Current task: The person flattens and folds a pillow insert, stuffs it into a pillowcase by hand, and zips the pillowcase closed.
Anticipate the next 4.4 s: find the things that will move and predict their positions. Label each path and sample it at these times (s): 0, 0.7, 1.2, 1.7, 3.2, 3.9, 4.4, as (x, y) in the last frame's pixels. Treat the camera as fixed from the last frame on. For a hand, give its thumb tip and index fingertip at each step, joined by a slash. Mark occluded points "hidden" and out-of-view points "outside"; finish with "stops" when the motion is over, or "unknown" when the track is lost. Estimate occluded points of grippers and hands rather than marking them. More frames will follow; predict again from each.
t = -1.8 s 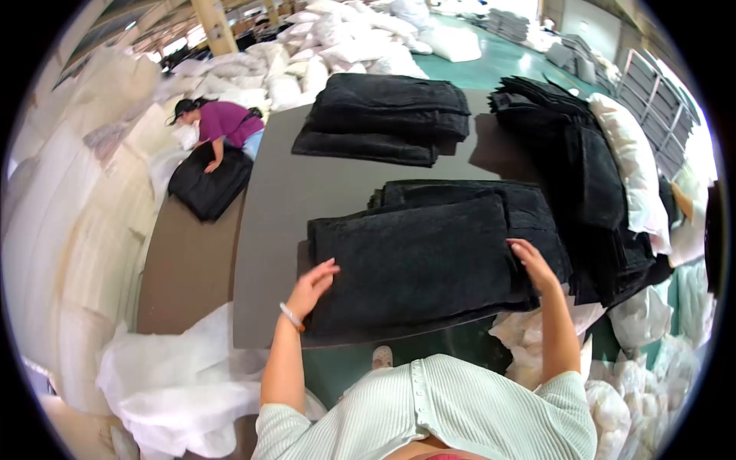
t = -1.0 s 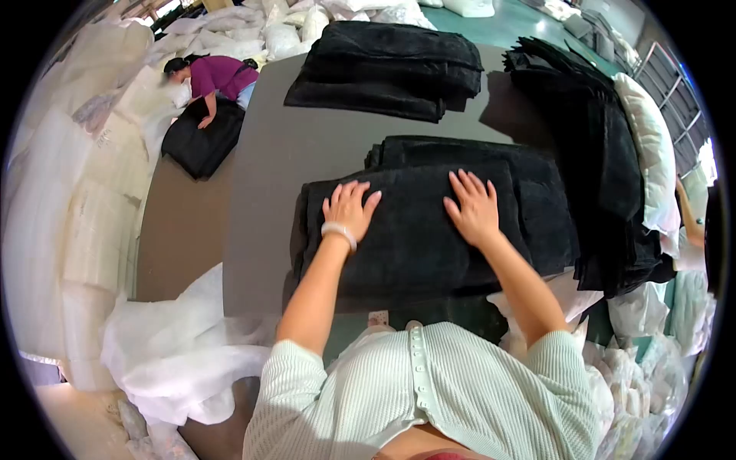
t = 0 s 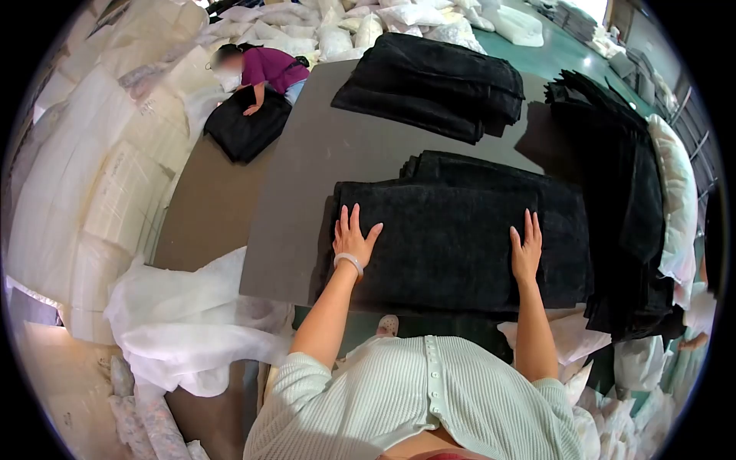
left hand: (380, 226)/(355, 205) (379, 229)/(354, 208) (398, 222)/(387, 197) (395, 225)/(384, 199) (339, 246)/(328, 248) (334, 251)/(333, 260) (334, 252)/(331, 258)

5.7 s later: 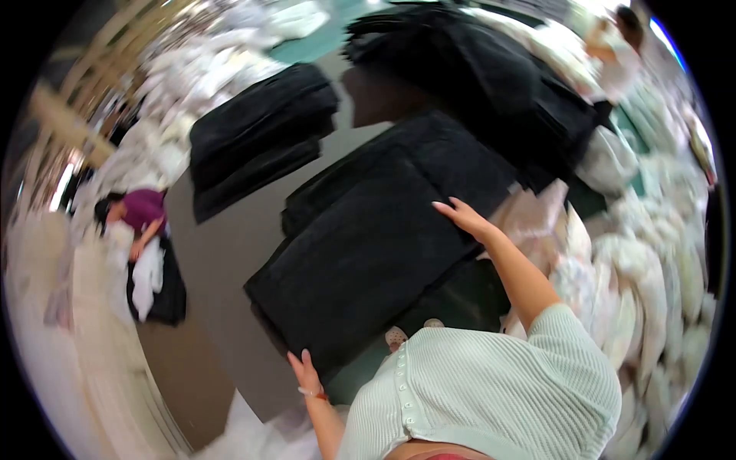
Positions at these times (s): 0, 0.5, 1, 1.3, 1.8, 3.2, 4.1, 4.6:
stuffed black pillow: (359, 264) (439, 243) (563, 239) (589, 254) (635, 283) (634, 127) hidden hidden
left hand: (302, 348)/(289, 347) (300, 284)/(292, 266) (496, 246)/(487, 220) (546, 216)/(544, 193) (586, 161)/(582, 138) (561, 144)/(561, 121) (496, 167)/(481, 143) (334, 272)/(309, 284)
right hand: (435, 204)/(450, 200) (542, 266)/(529, 259) (628, 302)/(617, 296) (625, 334)/(615, 329) (642, 348)/(637, 337) (614, 187)/(611, 188) (574, 203)/(568, 205) (479, 196)/(480, 176)

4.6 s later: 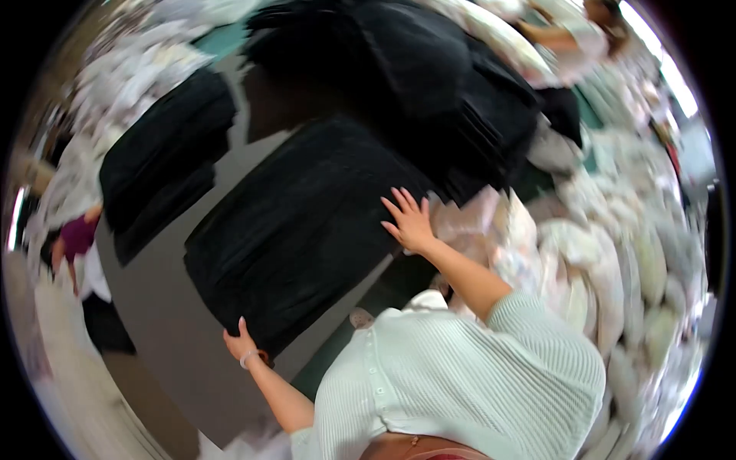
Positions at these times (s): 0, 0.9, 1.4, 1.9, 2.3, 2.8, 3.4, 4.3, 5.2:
white pillow insert with pastel filling: (466, 219) (473, 199) (470, 242) (349, 253) (193, 275) (212, 260) (257, 276) (259, 267) (271, 286)
left hand: (241, 318)/(223, 329) (267, 371)/(242, 371) (425, 300)/(396, 271) (237, 349)/(239, 309) (186, 362)/(168, 349) (160, 348)/(154, 345) (207, 300)/(185, 275) (242, 281)/(215, 258) (245, 269)/(235, 262)
right hand: (384, 224)/(385, 199) (468, 218)/(471, 228) (533, 215)/(532, 215) (334, 441)/(326, 438) (303, 394)/(299, 387) (237, 205)/(233, 223) (331, 287)/(322, 281) (248, 241)/(238, 221) (250, 238)/(243, 245)

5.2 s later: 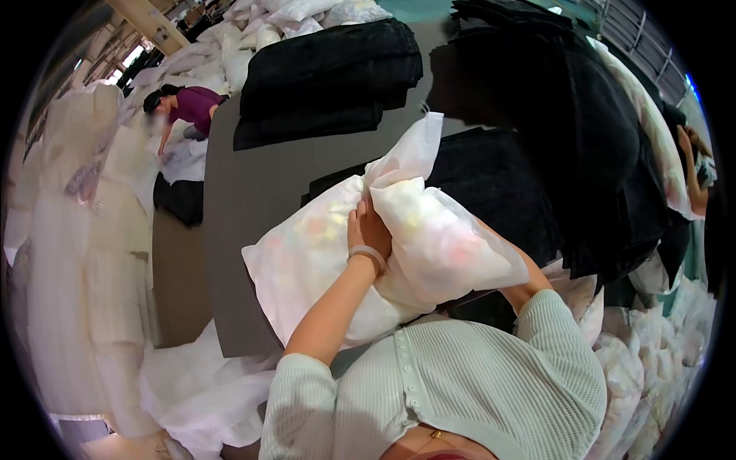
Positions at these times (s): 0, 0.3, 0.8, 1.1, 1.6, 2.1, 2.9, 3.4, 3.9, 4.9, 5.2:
white pillow insert with pastel filling: (379, 247) (380, 248) (394, 242) (401, 242) (399, 239) (395, 241) (417, 229) (359, 263) (352, 268) (373, 233) (364, 232)
left hand: (386, 221)/(379, 210) (372, 243)/(364, 224) (419, 252)/(412, 220) (437, 238)/(427, 203) (417, 246)/(411, 210) (382, 238)/(375, 213) (414, 180)/(405, 161) (398, 232)/(394, 216) (379, 258)/(361, 224) (399, 227)/(389, 200) (403, 230)/(396, 199)
right hand: (416, 198)/(399, 200) (418, 204)/(401, 205) (430, 206)/(411, 206) (484, 208)/(464, 207) (438, 259)/(447, 222) (425, 249)/(445, 228) (511, 155)/(505, 137) (415, 179)/(386, 189) (425, 188)/(387, 196) (455, 215)/(441, 208) (433, 206)/(421, 201)

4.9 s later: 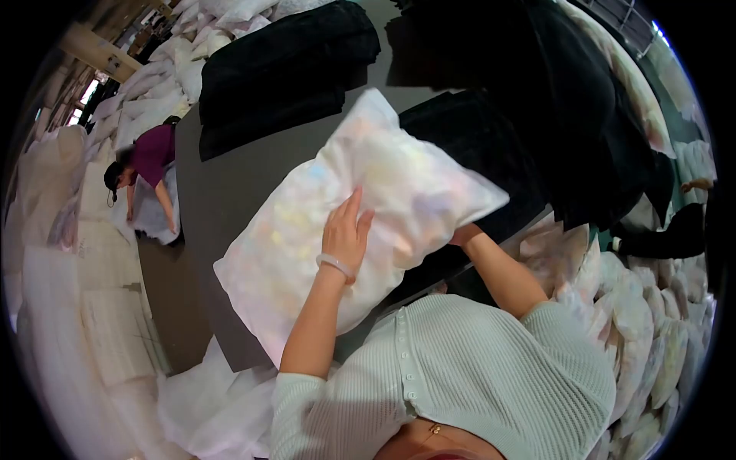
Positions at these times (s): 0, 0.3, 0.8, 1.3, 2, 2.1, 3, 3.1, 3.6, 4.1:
white pillow insert with pastel filling: (351, 224) (342, 224) (341, 213) (312, 229) (307, 252) (314, 251) (340, 230) (340, 228) (322, 244) (294, 278)
left hand: (376, 214)/(360, 187) (381, 215)/(368, 184) (304, 259)/(275, 233) (308, 222)/(289, 205) (279, 263)/(255, 252) (287, 264)/(263, 251) (347, 219)/(341, 192) (346, 234)/(342, 206) (295, 286)/(276, 267) (327, 277)/(303, 260)
right hand: (433, 189)/(417, 184) (409, 184)/(395, 180) (375, 238)/(354, 204) (342, 192)/(322, 170) (305, 253)/(287, 224) (313, 256)/(296, 228) (358, 209)/(354, 177) (371, 224)/(363, 192) (388, 191)/(373, 168) (317, 266)/(291, 249)

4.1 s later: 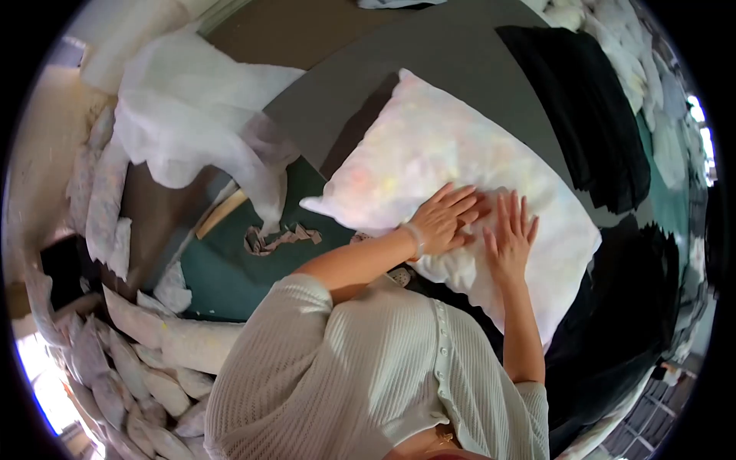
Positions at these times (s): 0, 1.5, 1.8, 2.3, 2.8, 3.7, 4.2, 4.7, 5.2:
white pillow insert with pastel filling: (460, 195) (555, 263) (569, 296) (522, 257) (558, 313) (581, 345) (542, 286) (534, 286) (547, 287)
empty black pillowcase: (569, 328) (569, 328) (569, 328) (569, 328) (569, 328) (498, 249) (574, 309) (579, 316) (570, 311)
left hand: (469, 235)/(482, 205) (531, 308)/(553, 302) (554, 187)/(568, 142) (503, 161)/(496, 140) (538, 343)/(558, 338) (539, 231)/(541, 227) (590, 196)/(584, 189) (585, 213)/(591, 210) (587, 236)/(587, 233)
right hand: (487, 229)/(501, 197) (572, 265)/(572, 254) (600, 380)/(590, 391) (559, 340)/(579, 337) (576, 326)/(570, 317) (606, 360)/(602, 354) (550, 264)/(555, 267) (542, 257)/(546, 261) (549, 256)/(551, 263)

